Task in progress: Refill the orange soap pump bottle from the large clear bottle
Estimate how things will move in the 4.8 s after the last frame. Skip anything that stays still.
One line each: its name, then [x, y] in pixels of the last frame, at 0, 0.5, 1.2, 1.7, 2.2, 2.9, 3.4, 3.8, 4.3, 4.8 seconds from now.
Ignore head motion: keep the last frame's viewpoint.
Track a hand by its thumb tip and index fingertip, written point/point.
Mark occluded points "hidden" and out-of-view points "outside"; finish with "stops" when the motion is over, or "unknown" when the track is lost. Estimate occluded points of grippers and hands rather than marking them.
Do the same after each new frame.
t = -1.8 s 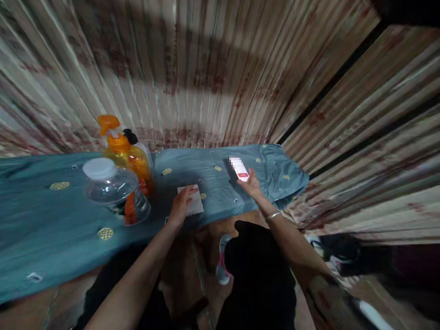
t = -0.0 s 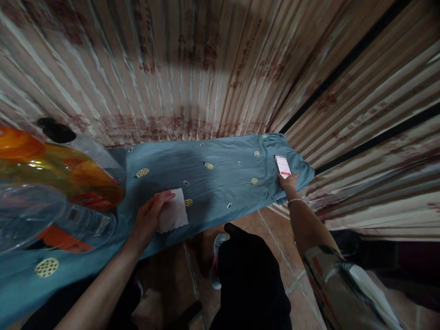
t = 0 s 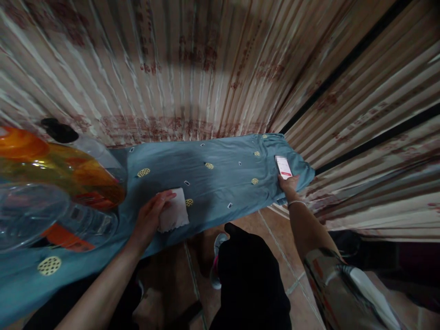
small white cloth: [173, 210] [173, 210] [169, 211] [182, 197] [181, 196] [179, 196] [183, 198] stops
large clear plastic bottle: [49, 221] [49, 221] [49, 221] [49, 221] [49, 221] [63, 211] [111, 212] [103, 221] [105, 227] [102, 229]
white bottle cap: outside outside outside outside outside [20, 181] [101, 190] [50, 209] [14, 234] outside
left hand: [167, 192]/[173, 195] [175, 198]/[176, 193] [161, 209]/[164, 203] [151, 216]/[155, 212] [129, 238]/[135, 236] [108, 216]/[63, 212] [133, 225]/[107, 206] [135, 231]/[112, 215] [128, 238]/[107, 223] unknown
right hand: [277, 172]/[283, 170] [273, 213]/[280, 206] [167, 204]/[168, 184] [186, 187]/[186, 184] [176, 199]/[181, 185] [171, 199]/[175, 182] [147, 210]/[153, 184] [33, 203]/[30, 180] [25, 222]/[4, 215] [19, 229]/[4, 231]

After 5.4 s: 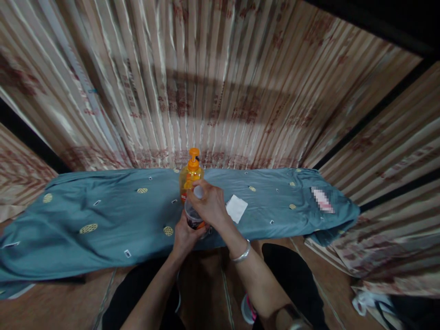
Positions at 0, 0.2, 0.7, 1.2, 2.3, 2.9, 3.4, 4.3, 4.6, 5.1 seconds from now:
large clear plastic bottle: [195, 214] [198, 213] [198, 210] [198, 211] [186, 205] stops
white bottle cap: [199, 192] [202, 194] [204, 193] [201, 193] [266, 208] stops
orange soap bottle: [191, 178] [191, 178] [191, 178] [191, 178] [191, 178] [192, 176] [220, 180] [242, 191] stops
orange pump head with tube: [194, 159] [194, 159] [194, 159] [194, 159] [194, 159] [191, 160] [228, 152] [250, 171] [257, 168] [255, 166]
left hand: [205, 218]/[196, 212] [208, 225]/[195, 214] [208, 224]/[195, 211] [207, 222]/[196, 210] [195, 217]/[182, 209] [196, 218]/[182, 208] [196, 219]/[175, 201] [247, 206]/[233, 187] [248, 206]/[234, 193] [247, 204]/[233, 193]
right hand: [184, 194]/[187, 186] [186, 200]/[184, 198] [193, 198]/[198, 193] [192, 198]/[196, 194] [263, 201]/[265, 198] [188, 186]/[193, 168] [214, 181]/[223, 168] [241, 196]/[243, 181] [235, 174]/[240, 171] [235, 175]/[240, 169]

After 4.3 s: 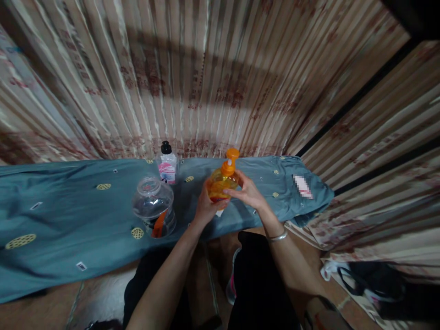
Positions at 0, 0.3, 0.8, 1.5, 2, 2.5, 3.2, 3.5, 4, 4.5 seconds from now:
orange pump head with tube: [230, 161] [236, 158] [232, 155] [231, 156] [230, 157] [230, 157] [229, 157] [228, 158] [270, 117] [428, 60]
right hand: [221, 190]/[225, 172] [214, 165]/[220, 162] [213, 167]/[221, 159] [219, 169]/[224, 162] [216, 166]/[223, 161] unknown

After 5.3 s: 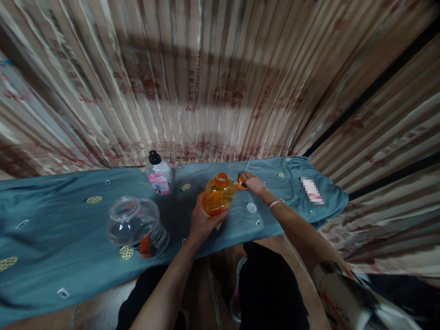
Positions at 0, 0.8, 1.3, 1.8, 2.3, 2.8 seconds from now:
large clear plastic bottle: [139, 227] [139, 227] [139, 227] [143, 217] [149, 215] [173, 204]
left hand: [226, 211]/[210, 195] [222, 221]/[199, 195] [161, 269]/[140, 257] [160, 230]/[146, 229] [173, 243]/[152, 235] [190, 242]/[174, 222]
right hand: [244, 181]/[239, 176] [208, 215]/[213, 195] [213, 209]/[221, 193] [211, 213]/[220, 199] stops

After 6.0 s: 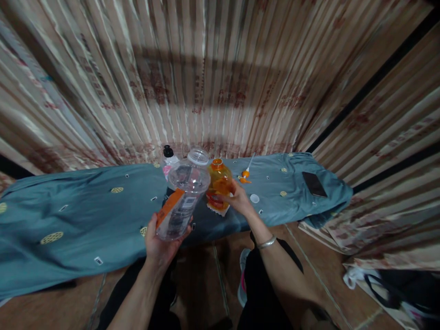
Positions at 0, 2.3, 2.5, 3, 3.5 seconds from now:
right hand: [213, 196]/[219, 181] [214, 192]/[225, 176] [216, 192]/[227, 173] [221, 190]/[229, 170] [221, 189]/[230, 170]

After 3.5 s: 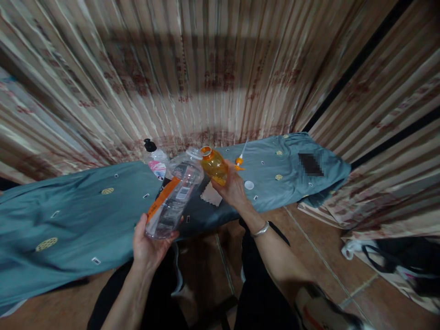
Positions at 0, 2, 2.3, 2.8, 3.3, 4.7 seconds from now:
large clear plastic bottle: [175, 195] hidden [168, 192] [163, 196] [160, 196] hidden

